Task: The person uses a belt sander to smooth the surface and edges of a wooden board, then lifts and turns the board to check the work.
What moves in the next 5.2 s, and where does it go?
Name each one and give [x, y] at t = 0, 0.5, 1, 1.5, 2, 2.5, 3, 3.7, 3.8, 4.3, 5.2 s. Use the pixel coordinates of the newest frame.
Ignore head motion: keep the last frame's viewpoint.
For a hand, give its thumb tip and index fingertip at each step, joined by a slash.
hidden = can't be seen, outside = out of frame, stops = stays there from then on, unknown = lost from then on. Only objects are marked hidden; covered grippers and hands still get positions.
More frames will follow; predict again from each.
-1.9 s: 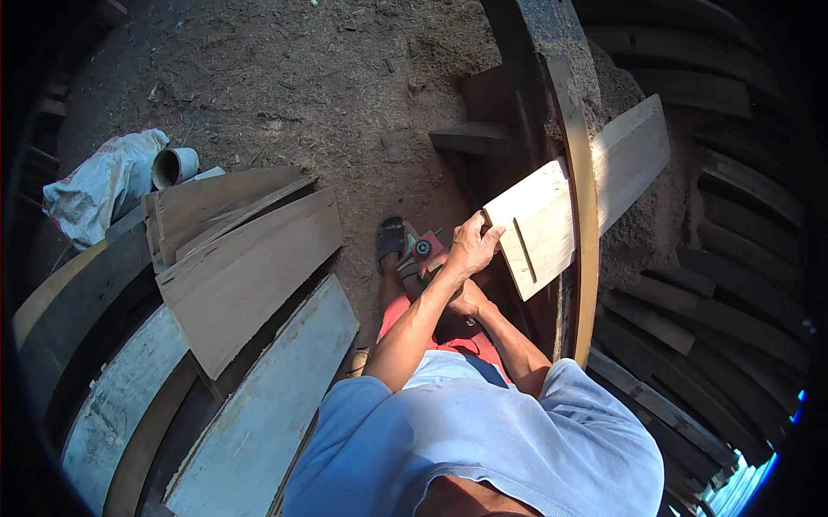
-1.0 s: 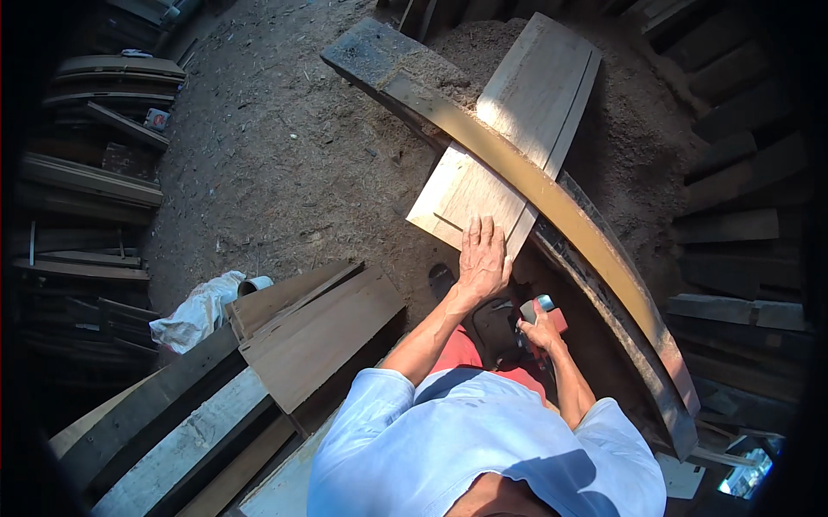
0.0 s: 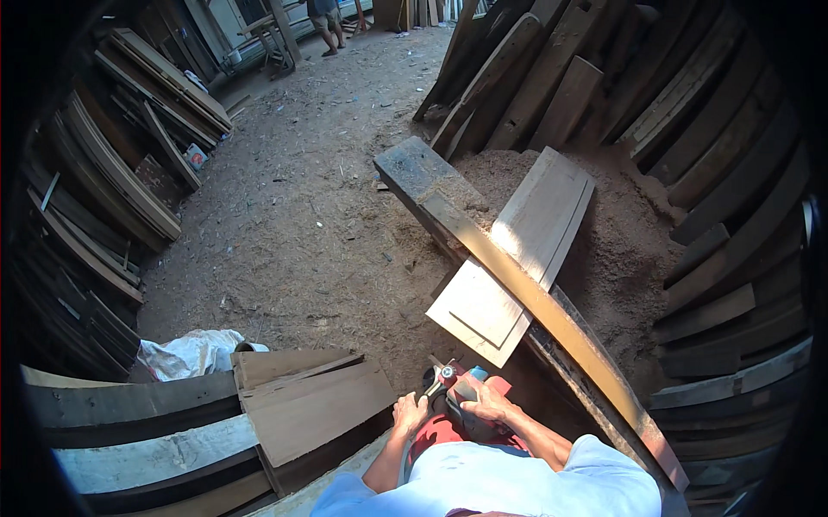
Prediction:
red electric planer: [468, 393] [454, 383] [498, 377] [494, 368] [468, 345] [430, 321] [399, 374] [518, 413] [524, 422] [544, 449] [541, 469]
pale grooved wooden board: [517, 256] [517, 256] [517, 256] [517, 256] [517, 256] [517, 256] [517, 256] [517, 262] [511, 268] [507, 278] [483, 263]
left hand: [425, 397]/[410, 393] [446, 407]/[432, 400] [495, 404]/[474, 395] [492, 393]/[471, 386] [466, 372]/[446, 365] [430, 346]/[411, 340] [380, 391]/[374, 388] [457, 307]/[451, 316] [472, 335]/[468, 342] [475, 420]/[470, 422] [461, 300]/[459, 302]
right hand: [464, 407]/[465, 381] [460, 413]/[457, 393] [510, 412]/[506, 395] [508, 400]/[505, 384] [481, 377]/[478, 362] [439, 349]/[437, 335] [411, 394]/[407, 379] [509, 407]/[517, 399] [519, 411]/[530, 402] [549, 435]/[550, 431] [557, 459]/[557, 464]

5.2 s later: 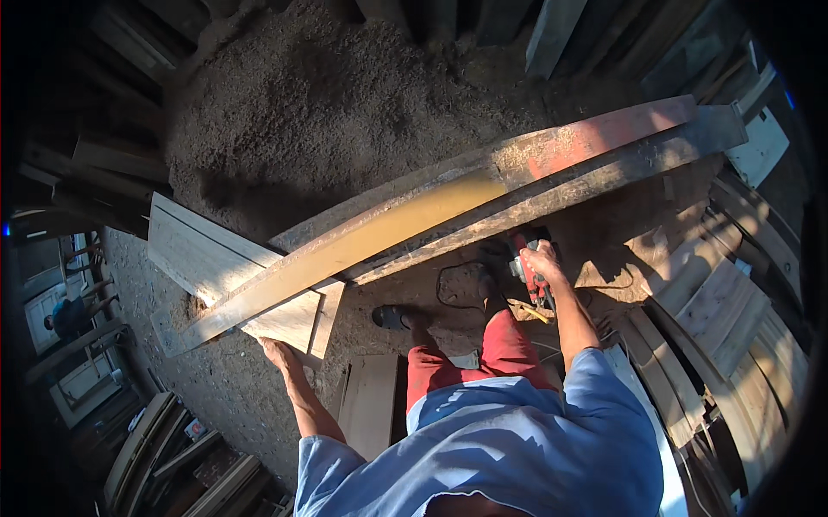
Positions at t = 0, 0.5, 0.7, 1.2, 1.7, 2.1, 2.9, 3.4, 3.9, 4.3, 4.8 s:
red electric planer: [533, 269] hidden hidden hidden hidden [558, 261] hidden hidden hidden hidden hidden
pale grooved wooden board: [239, 282] [235, 284] [237, 283] [236, 285] [243, 273] [246, 244] [273, 245] [272, 231] [275, 219] [277, 232] [292, 242]
left hand: [261, 326]/[272, 316] [255, 343]/[263, 337] [256, 341]/[262, 334] [255, 342]/[260, 332] [268, 325]/[277, 320] [282, 303]/[292, 297] [326, 309]/[338, 302] [334, 297]/[338, 298] [323, 301]/[328, 309] [308, 275]/[310, 274] [332, 295]/[330, 294]
right hand: [527, 253]/[537, 253] [550, 226]/[559, 225] [548, 237]/[556, 236] [544, 251]/[551, 248] [473, 280]/[467, 260] [444, 219]/[436, 173] [446, 224]/[438, 191] [395, 286]/[400, 283] [396, 277]/[397, 272] [395, 283]/[397, 278] [422, 297]/[420, 286]

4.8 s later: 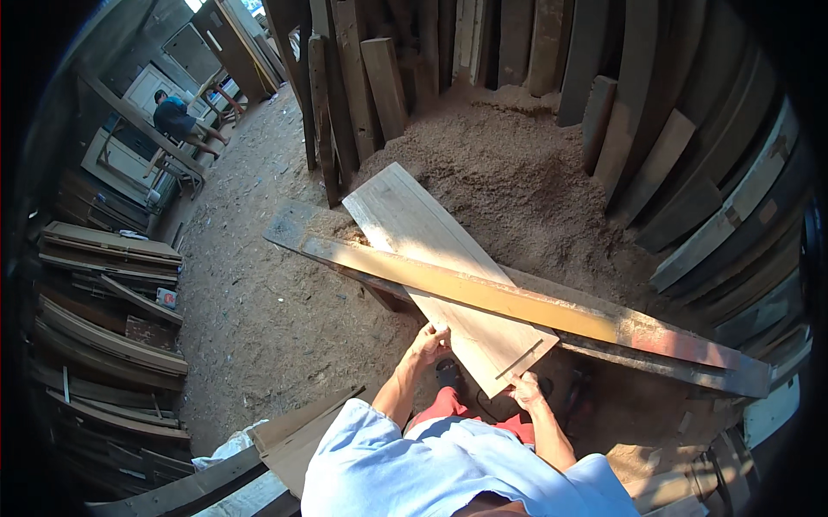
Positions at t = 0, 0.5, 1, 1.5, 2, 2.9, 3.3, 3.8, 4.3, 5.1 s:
pale grooved wooden board: [446, 275] [502, 315] [512, 307] [506, 307] [505, 296] [510, 302] [509, 312] [515, 331] [519, 316] [518, 318]
left hand: [452, 329]/[450, 328] [495, 355]/[497, 363] [445, 312]/[445, 316] [404, 290]/[403, 301] [405, 292]/[407, 301] [389, 282]/[389, 289] [389, 285]/[393, 296] [394, 291]/[399, 298] [382, 269]/[370, 264] [458, 250]/[452, 238]
right hand: [509, 373]/[508, 367] [588, 408]/[591, 409] [603, 396]/[593, 399] [585, 382]/[571, 381] [602, 362]/[588, 367] [582, 366]/[574, 369] [564, 392]/[559, 390] [549, 395]/[546, 396] [563, 366]/[557, 370] [547, 363]/[537, 368]

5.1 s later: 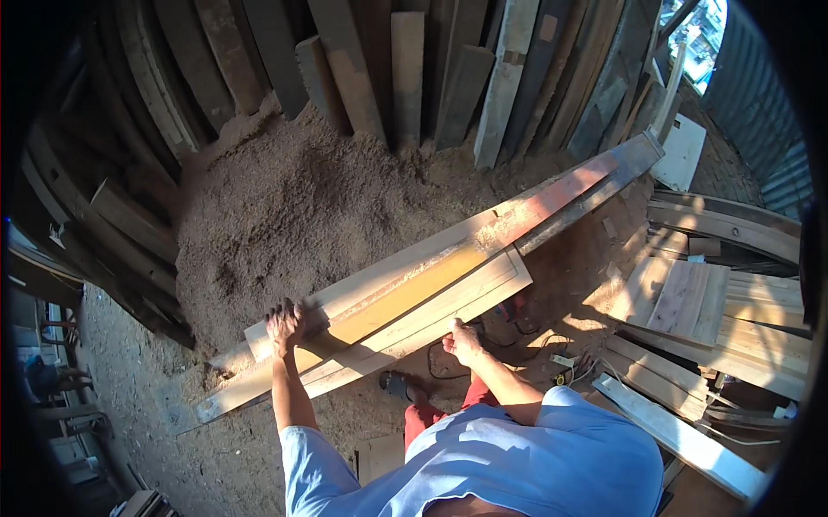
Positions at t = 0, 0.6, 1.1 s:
left hand: [298, 305]/[286, 299] [270, 391]/[258, 400] [286, 388]/[294, 391]
right hand: [453, 318]/[450, 329] [470, 313]/[461, 323] [472, 300]/[463, 311]

